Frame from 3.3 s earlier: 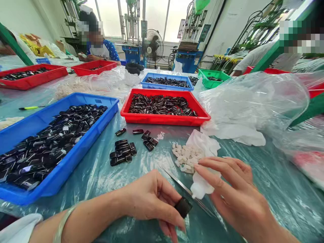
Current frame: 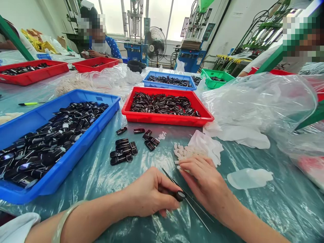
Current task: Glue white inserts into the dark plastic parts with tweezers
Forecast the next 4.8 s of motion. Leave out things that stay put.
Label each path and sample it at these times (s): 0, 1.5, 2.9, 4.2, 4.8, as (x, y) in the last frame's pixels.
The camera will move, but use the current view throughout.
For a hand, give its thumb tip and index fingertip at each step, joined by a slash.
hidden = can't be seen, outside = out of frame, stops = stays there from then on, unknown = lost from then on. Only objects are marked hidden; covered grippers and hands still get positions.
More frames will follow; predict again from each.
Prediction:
dark plastic shell: (179, 196) (175, 192) (174, 193) (178, 193) (171, 183)
white plastic insert: (177, 163) (177, 190) (177, 191) hidden hidden
left hand: (183, 208)/(187, 205) (177, 201)/(186, 202) (177, 199)/(186, 205) (187, 185)/(182, 205) (183, 185)/(179, 196)
right hand: (185, 169)/(181, 173) (189, 199)/(175, 194) (188, 200)/(173, 197) (175, 204)/(173, 178) (183, 162)/(173, 155)

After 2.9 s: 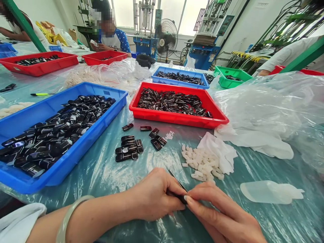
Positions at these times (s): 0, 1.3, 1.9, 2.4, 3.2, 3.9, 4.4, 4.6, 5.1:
dark plastic shell: (182, 198) (188, 200) (180, 188) (178, 192) (180, 191) stops
left hand: (185, 206)/(194, 213) (199, 193)/(191, 214) (195, 193)/(188, 203) (191, 205)/(185, 205) (188, 204)/(178, 206) (186, 205)/(178, 208) (184, 202)/(176, 208) (185, 203)/(176, 210) (183, 204)/(175, 211)
right hand: (198, 209)/(182, 205) (183, 211)/(183, 183) (195, 167)/(183, 157) (170, 132)/(172, 128) (188, 183)/(180, 186) (189, 187)/(183, 191) (190, 188)/(184, 194) (191, 190)/(185, 194) (190, 191)/(185, 196)

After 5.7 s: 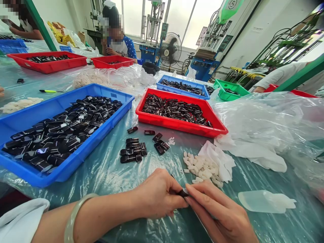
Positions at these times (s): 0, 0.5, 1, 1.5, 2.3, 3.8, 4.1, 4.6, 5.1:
dark plastic shell: (182, 194) (182, 193) (183, 193) (180, 196) (180, 191) hidden (139, 155) stops
left hand: (186, 202)/(174, 209) (187, 203)/(173, 207) (188, 203)/(175, 206) (191, 202)/(184, 209) (194, 189)/(186, 202) (200, 185)/(193, 191) (199, 185)/(192, 192) (197, 188)/(186, 192) (205, 204)/(191, 194)
right hand: (193, 200)/(181, 185) (192, 199)/(181, 190) (191, 196)/(182, 188) (195, 201)/(183, 191) (192, 193)/(184, 174) (192, 202)/(187, 171) (190, 202)/(190, 174) (187, 204)/(184, 177) (265, 206)/(296, 190)

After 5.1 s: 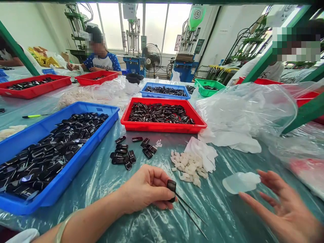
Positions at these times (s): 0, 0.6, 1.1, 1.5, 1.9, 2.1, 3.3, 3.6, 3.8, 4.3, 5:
translucent glue squeeze bottle: (241, 182) (217, 186) (198, 192) (197, 194) (199, 199) (199, 200) (193, 200) (193, 198) (194, 199) (197, 203) (194, 199)
dark plastic shell: (171, 190) (177, 208) (177, 215) (177, 216) (178, 217) (178, 219) (177, 222) stops
left hand: (181, 195)/(174, 190) (185, 222)/(183, 213) (183, 234)/(182, 223) (184, 233)/(182, 226) (183, 234)/(187, 225) (183, 236)/(186, 226) (182, 240)/(184, 234) (182, 240)/(186, 234) stops
right hand: (243, 187)/(264, 167) (221, 187)/(209, 171) (214, 185)/(190, 177) (213, 187)/(189, 180) (216, 188)/(191, 185) (215, 187)/(192, 186) (211, 200)/(187, 189) (206, 191)/(188, 186) (208, 186)/(188, 187) (210, 188)/(191, 189) (210, 186)/(189, 187)

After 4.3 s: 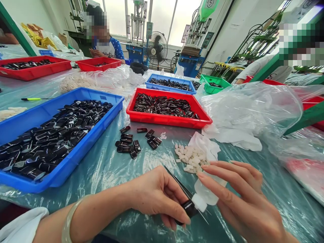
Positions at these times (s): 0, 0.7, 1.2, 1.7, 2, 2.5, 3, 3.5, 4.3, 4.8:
translucent glue squeeze bottle: (207, 191) (205, 188) (207, 188) (226, 173) (241, 175) (244, 174) stops
dark plastic shell: (188, 210) (187, 208) (187, 204) (182, 187) (182, 186) (181, 189) (180, 187) (180, 184) (177, 181) (175, 169)
white plastic insert: hidden hidden hidden hidden hidden hidden hidden (187, 178) (180, 173) hidden
left hand: (193, 225)/(196, 217) (193, 224)/(195, 216) (194, 221)/(193, 213) (199, 204)/(189, 193) (193, 201)/(189, 190) (187, 197)/(188, 190) (185, 196)/(186, 189) (187, 196)/(188, 191) (182, 189)/(182, 189) (185, 178)/(181, 176)
right hand: (220, 179)/(201, 179) (220, 177)/(199, 177) (219, 179)/(201, 178) (218, 175)/(221, 164) (227, 176)/(229, 168) (235, 178)/(240, 164) (181, 157)/(177, 164) (187, 180)/(189, 182) (183, 180)/(177, 179) (187, 168)/(178, 160)

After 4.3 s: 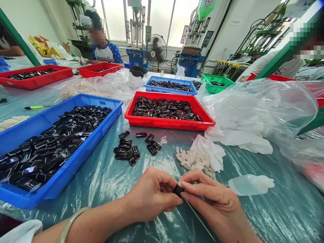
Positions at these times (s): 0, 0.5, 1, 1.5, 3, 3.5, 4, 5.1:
dark plastic shell: (178, 191) (175, 178) (175, 179) (179, 190) (177, 187) (160, 153) (137, 151) (137, 151)
white plastic insert: hidden hidden hidden (182, 185) hidden (164, 149) (139, 153) (139, 153)
left hand: (183, 202)/(183, 202) (185, 190)/(181, 186) (179, 166)/(180, 184) (182, 201)/(186, 201) (175, 193)/(176, 202) (154, 162)/(159, 167) (71, 139)/(69, 137) (186, 172)/(185, 186)
right hand: (184, 191)/(177, 190) (188, 177)/(178, 168) (180, 169)/(175, 177) (186, 181)/(183, 188) (185, 188)/(176, 185) unknown

